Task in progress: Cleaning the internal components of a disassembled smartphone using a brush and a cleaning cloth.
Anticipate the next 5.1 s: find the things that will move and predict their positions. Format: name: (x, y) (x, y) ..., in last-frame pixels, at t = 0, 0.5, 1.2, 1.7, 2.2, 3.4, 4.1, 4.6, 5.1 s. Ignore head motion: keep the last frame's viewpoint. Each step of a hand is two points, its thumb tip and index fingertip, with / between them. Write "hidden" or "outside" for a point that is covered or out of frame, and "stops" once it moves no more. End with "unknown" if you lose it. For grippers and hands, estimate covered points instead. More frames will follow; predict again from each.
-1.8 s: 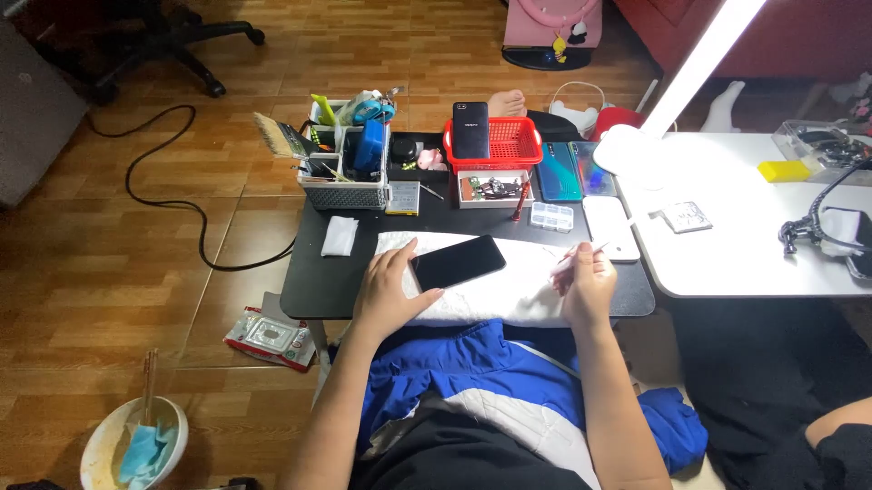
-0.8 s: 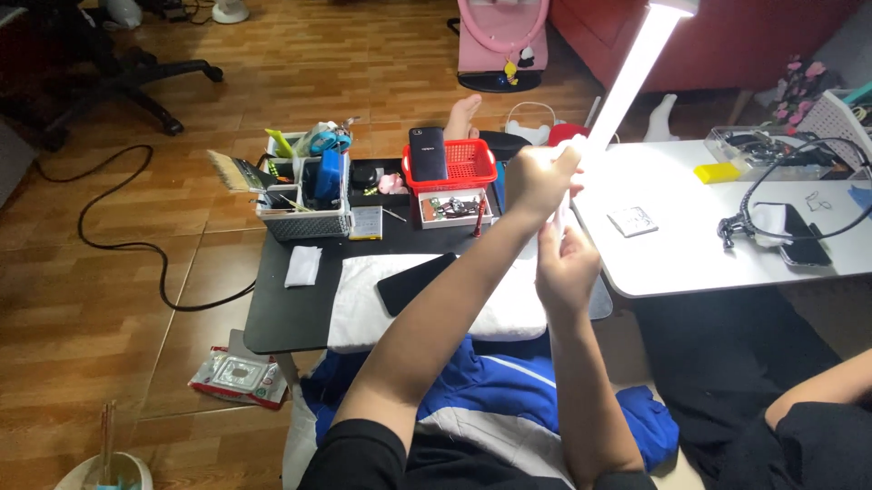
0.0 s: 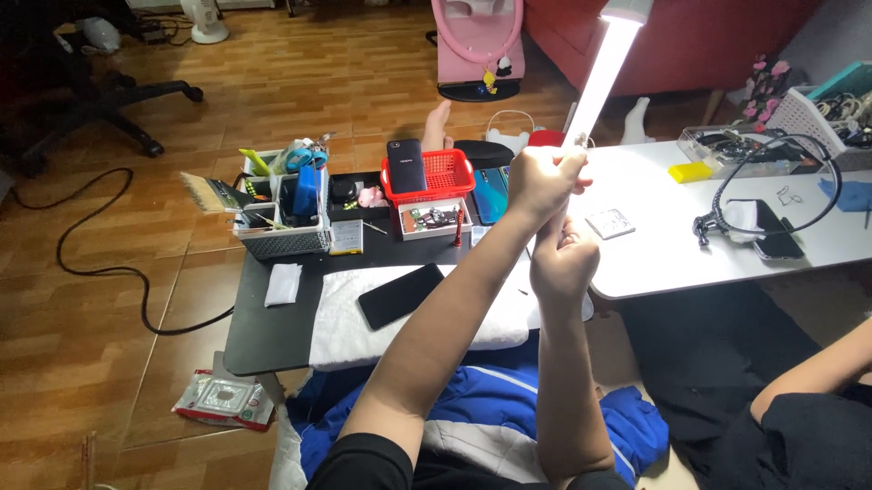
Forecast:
white and pink toothbrush: (561, 211) (560, 220) (562, 219) (527, 247) (522, 251) (510, 254) stops
disassembled black smartphone: (401, 295) (401, 295) (401, 295) (401, 295) (409, 295) (414, 303) (421, 306) (416, 303) (424, 296)
left hand: (580, 153)/(586, 174) (572, 171)/(577, 181) (568, 211)/(580, 215) (452, 301)/(435, 258) (399, 330)/(357, 257) (408, 333)/(357, 272) (400, 282)/(393, 292) (400, 324)/(379, 275) (420, 322)/(389, 275)
right hand: (552, 207)/(540, 239) (554, 212)/(546, 246) (537, 257)/(538, 263) (512, 266)/(506, 291) (511, 264)/(503, 290) (502, 267)/(497, 284) (500, 267)/(495, 282) (501, 267)/(495, 281) (500, 269)/(499, 277)

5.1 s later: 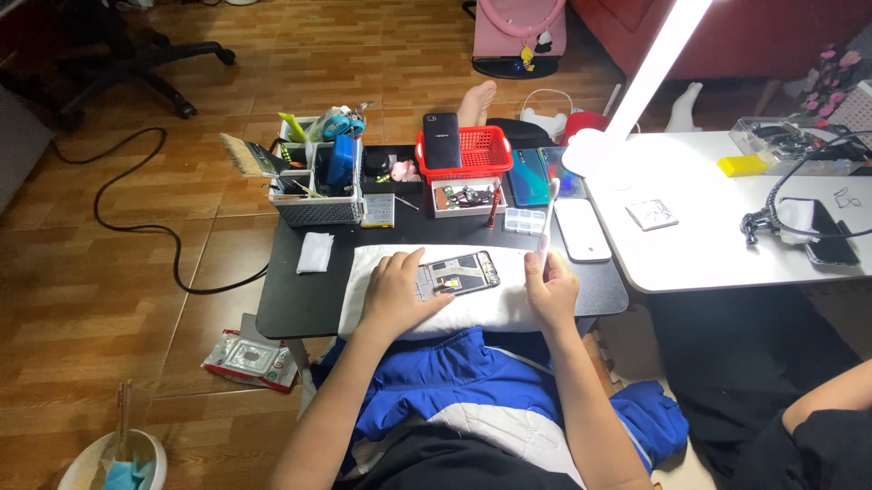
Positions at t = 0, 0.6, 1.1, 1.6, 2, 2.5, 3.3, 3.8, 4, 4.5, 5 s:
white and pink toothbrush: (545, 234) (529, 235) (529, 238) (545, 251) (545, 254) (568, 216) (466, 191) stops
small white cleaning cloth: (315, 252) (315, 245) (351, 238) (422, 249) (425, 257) (421, 259) (410, 250) (412, 251) (410, 248) (447, 247) (449, 248)
left hand: (449, 300)/(420, 251) (329, 253)/(297, 243) (353, 251)/(338, 238) (424, 260)/(420, 245) (426, 260)/(416, 242) (422, 258)/(412, 243) (409, 252)/(396, 237) (412, 254)/(399, 238) (409, 248)/(398, 237) (445, 251)/(437, 238) (442, 250)/(427, 247)
right hand: (534, 254)/(532, 262) (532, 255)/(523, 255) (532, 256)/(523, 259) (528, 260)/(538, 255) (522, 263)/(560, 241) (537, 229)/(546, 212) (456, 220)/(455, 200) (451, 219)/(468, 188) (458, 205)/(478, 198) (460, 247)/(463, 237) (454, 256)/(462, 252)

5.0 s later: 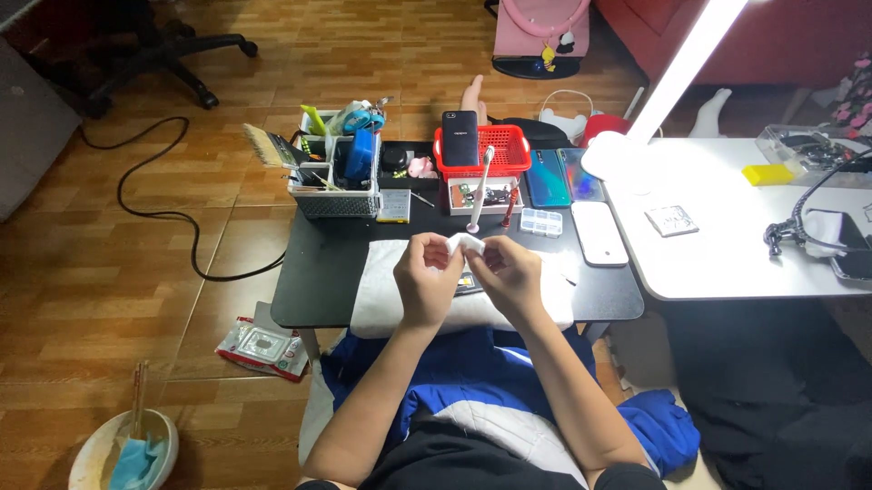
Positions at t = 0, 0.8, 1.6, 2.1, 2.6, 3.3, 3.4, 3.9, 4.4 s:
small white cleaning cloth: (466, 245) (471, 243) (480, 251) (484, 274) (485, 276) (483, 248) (483, 247) (482, 251) (472, 249)
left hand: (459, 248)/(443, 243) (454, 269)/(465, 233) (474, 256)/(478, 246) (489, 285)/(488, 274) (473, 269)/(487, 266) (486, 247)/(482, 253) (487, 245)/(483, 258) (480, 256)/(468, 258) (474, 255)/(461, 256)
right hand: (470, 254)/(478, 250) (469, 256)/(466, 254) (480, 262)/(487, 252) (491, 284)/(491, 266) (502, 274)/(495, 265) (489, 254)/(492, 243) (489, 256)/(489, 243) (484, 243)/(491, 267) (479, 245)/(481, 256)

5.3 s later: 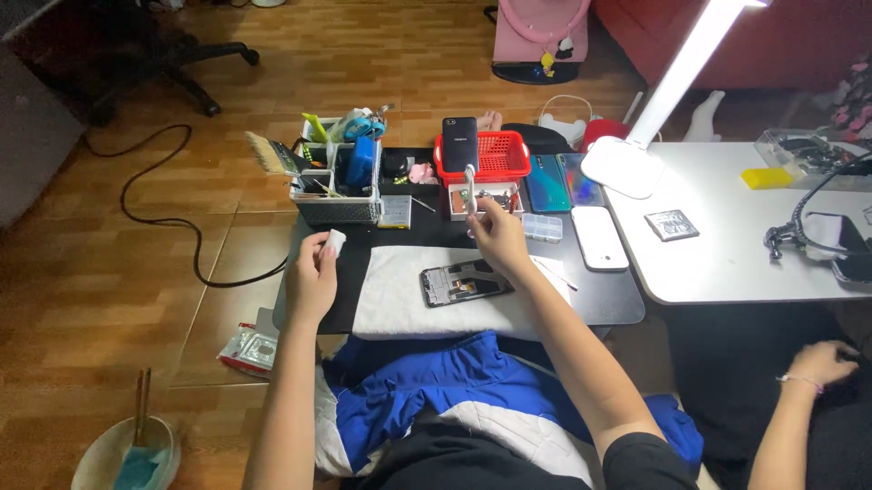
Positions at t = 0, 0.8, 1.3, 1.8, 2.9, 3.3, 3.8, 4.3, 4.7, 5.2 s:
white and pink toothbrush: (471, 201) (482, 209) (465, 201) (519, 276) (515, 298) (510, 300) (518, 298) (516, 301) (519, 304) (486, 300)
left hand: (328, 250)/(326, 238) (324, 245)/(328, 245) (336, 250)/(334, 249) stops
right hand: (468, 219)/(468, 207) (476, 217)/(481, 210) (477, 221)/(474, 197) (530, 295)/(530, 278) (529, 328)/(525, 306) (519, 333)/(519, 310) (529, 335)/(530, 312) (526, 335)/(524, 311) (533, 339)/(531, 318) (502, 331)/(496, 309)

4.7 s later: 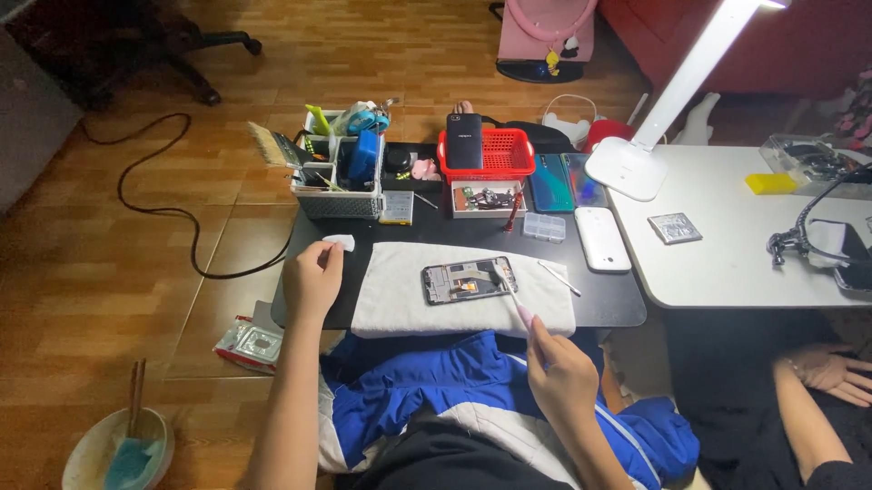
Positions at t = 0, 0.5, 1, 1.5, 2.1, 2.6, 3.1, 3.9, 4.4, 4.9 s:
white and pink toothbrush: (519, 306) (486, 301) (486, 298) (490, 294) (491, 296) (498, 308) (509, 299) (525, 313) (507, 318) (509, 302)
right hand: (533, 341)/(531, 320) (502, 332)/(496, 311) (501, 327)/(497, 307) (509, 327)/(504, 308) (513, 332)/(507, 311) (523, 333)/(516, 314) (528, 328)/(521, 308) (547, 348)/(539, 328) (530, 353)/(516, 324) (526, 330)/(521, 313)

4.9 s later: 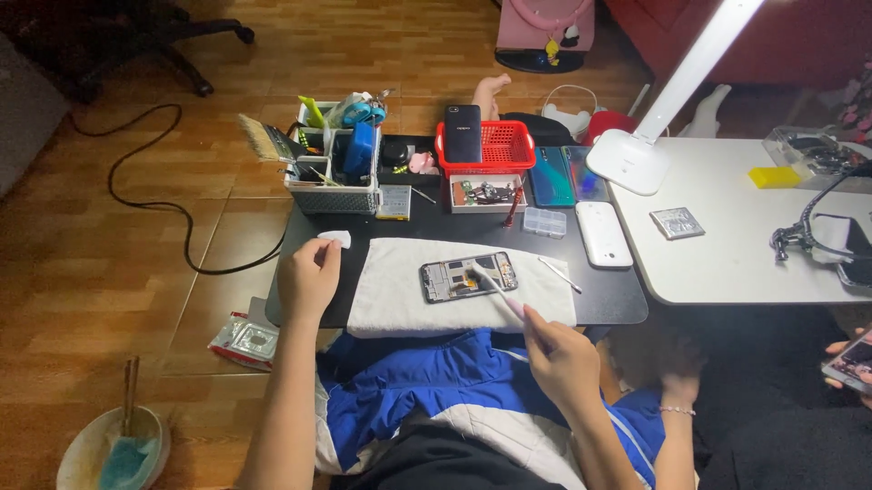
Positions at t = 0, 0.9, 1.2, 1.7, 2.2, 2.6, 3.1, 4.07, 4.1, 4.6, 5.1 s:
white and pink toothbrush: (510, 299) (522, 318) (502, 313) (505, 279) (527, 272) (533, 277) (531, 272) (524, 297) (526, 297) (483, 302) (476, 298)
right hand: (528, 329)/(522, 311) (546, 349)/(537, 327) (534, 330)/(516, 314) (536, 277)/(521, 276) (566, 273)/(544, 271) (573, 281)/(549, 273) (571, 286)/(547, 277) (546, 323)/(534, 301) (546, 323)/(531, 299) (506, 338)/(494, 311) (499, 336)/(489, 307)

